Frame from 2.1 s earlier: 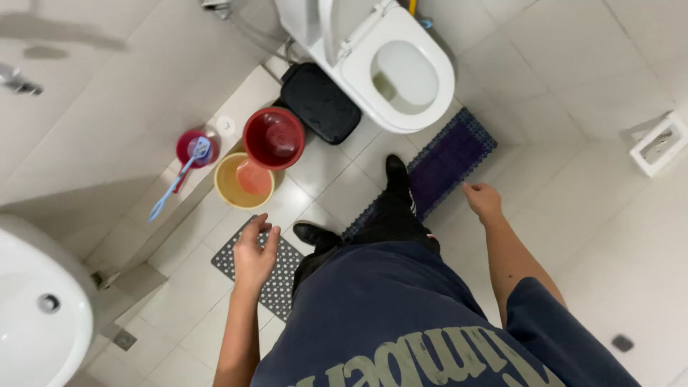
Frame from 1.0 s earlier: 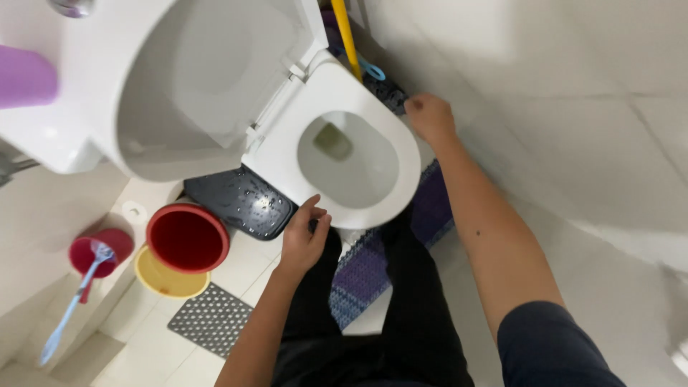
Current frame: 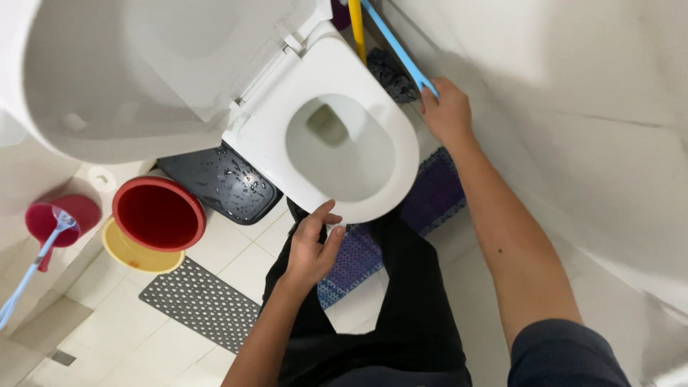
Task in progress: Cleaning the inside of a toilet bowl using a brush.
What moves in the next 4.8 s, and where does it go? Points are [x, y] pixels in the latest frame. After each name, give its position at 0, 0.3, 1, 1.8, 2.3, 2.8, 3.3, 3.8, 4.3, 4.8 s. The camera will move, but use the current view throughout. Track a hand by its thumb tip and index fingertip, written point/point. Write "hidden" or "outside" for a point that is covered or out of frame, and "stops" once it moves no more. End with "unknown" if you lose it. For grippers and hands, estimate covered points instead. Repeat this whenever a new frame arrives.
blue toilet brush with round white bristles: [391, 41] [436, 94] [358, 196] [331, 171] [337, 168] [333, 160] [314, 164] [310, 164] [314, 179] [314, 178]
left hand: [341, 227]/[329, 202] [341, 235]/[330, 208] [295, 252]/[284, 230] [131, 150]/[98, 131] unknown
right hand: [425, 90]/[426, 89] [469, 157]/[464, 154] [400, 225]/[393, 205] [362, 201]/[360, 185] [366, 198]/[365, 181] [358, 197]/[358, 178] [334, 207]/[336, 186] [326, 202]/[329, 186] [336, 213]/[337, 193] [336, 215]/[340, 195]

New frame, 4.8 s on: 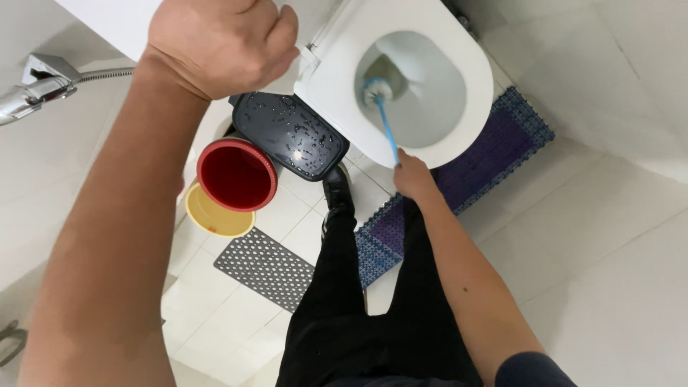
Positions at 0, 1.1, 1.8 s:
left hand: [271, 43]/[265, 25] [273, 66]/[247, 26] [268, 70]/[239, 36]
right hand: [398, 167]/[400, 148] [394, 165]/[396, 149] [385, 163]/[387, 144]

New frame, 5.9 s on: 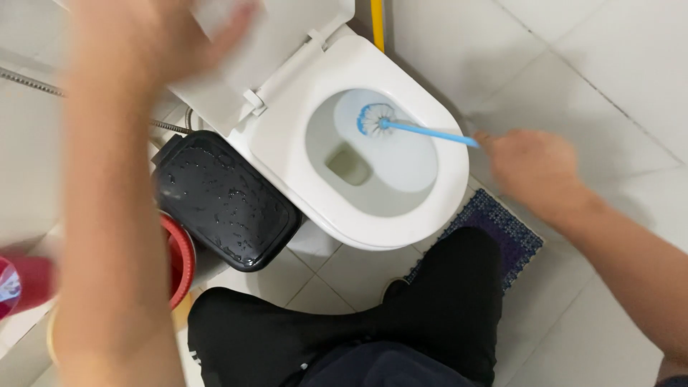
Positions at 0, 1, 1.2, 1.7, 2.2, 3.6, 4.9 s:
blue toilet brush with round white bristles: [430, 132] [420, 155] [459, 144] [487, 128] [425, 198] [330, 167] [361, 110]
left hand: [286, 62]/[264, 52] [357, 215]/[346, 189] [357, 223]/[344, 196] [366, 235]/[355, 203] [365, 241]/[356, 212] [345, 238]/[331, 211] [331, 247]/[317, 221]
right hand: [504, 152]/[479, 136] [487, 165]/[464, 152] [513, 151]/[520, 123] [578, 81]/[567, 83] [452, 173]/[451, 201] [331, 148]/[342, 173] [393, 41]/[384, 68]

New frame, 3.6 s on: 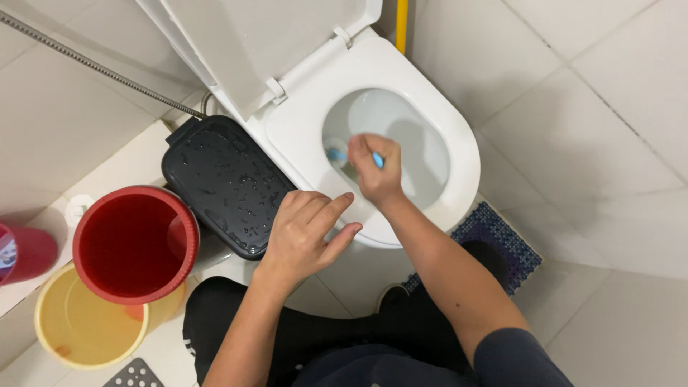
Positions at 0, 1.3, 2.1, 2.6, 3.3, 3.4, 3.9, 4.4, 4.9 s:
blue toilet brush with round white bristles: [349, 157] [385, 108] [400, 151] [410, 177] [372, 175] [375, 172] [337, 124] [345, 146] [412, 187]
left hand: [358, 226]/[350, 196] [343, 233]/[334, 204] [358, 233]/[352, 205] [370, 232]/[365, 203] [367, 231]/[362, 204] [364, 230]/[358, 202] [356, 228]/[350, 200] [351, 232]/[344, 203] [356, 236]/[349, 207]
right hand: [354, 137]/[360, 164] [427, 45]/[413, 70] [432, 99]/[428, 120] [434, 146]/[435, 175] [380, 167]/[375, 182] [389, 160]/[385, 180] [335, 65]/[343, 97] [339, 98]/[348, 123] [442, 176]/[441, 202]

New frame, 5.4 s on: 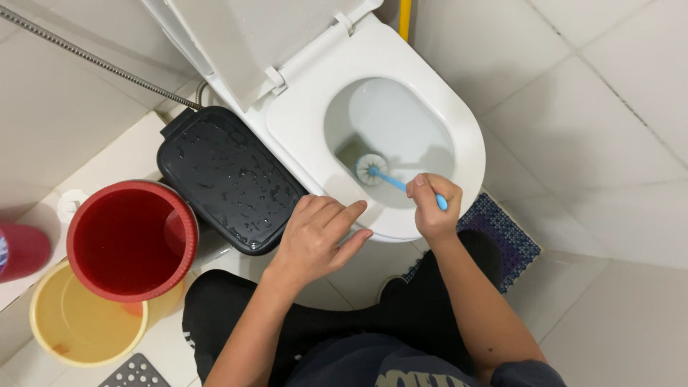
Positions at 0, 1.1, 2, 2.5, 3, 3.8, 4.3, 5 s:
blue toilet brush with round white bristles: [398, 185] [394, 174] [386, 168] [369, 170] [379, 177] [471, 147] [455, 151] [475, 166]
left hand: [368, 233]/[362, 202] [374, 230]/[371, 202] [348, 222]/[363, 202] [347, 221]/[357, 201] [348, 223]/[357, 204] [353, 227]/[360, 209] [357, 229]/[365, 210] [360, 230]/[367, 212]
right hand: [419, 174]/[415, 196] [412, 156]/[410, 177] [402, 145]/[407, 169] [366, 163]/[381, 185] [379, 171]/[382, 186] [521, 127]/[515, 148] [495, 132]/[493, 153] [517, 138]/[512, 163]

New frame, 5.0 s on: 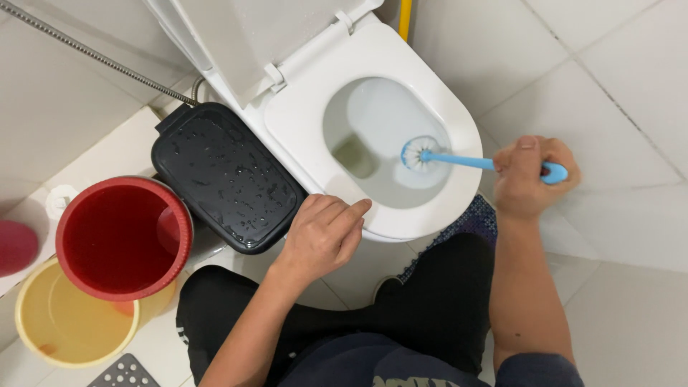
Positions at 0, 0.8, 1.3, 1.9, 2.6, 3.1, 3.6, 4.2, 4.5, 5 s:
blue toilet brush with round white bristles: [473, 162] [412, 89] [382, 103] [366, 83] [352, 97] [351, 99] [354, 139] [441, 170] [438, 97] [413, 162]
left hand: [359, 220]/[368, 202] [344, 216]/[351, 197] [343, 219]/[352, 199] [340, 218]/[348, 197] [340, 217]/[347, 197] [340, 220]/[348, 197] [343, 217]/[351, 197] [348, 220]/[355, 200] stops
right hand: [515, 136]/[509, 160] [454, 63]/[447, 88] [411, 58]/[412, 82] [390, 34]/[391, 69] [373, 48]/[373, 79] [377, 57]/[374, 83] [376, 113]/[382, 139] [487, 128]/[488, 155] [485, 67]/[480, 84] [443, 113]/[442, 125]

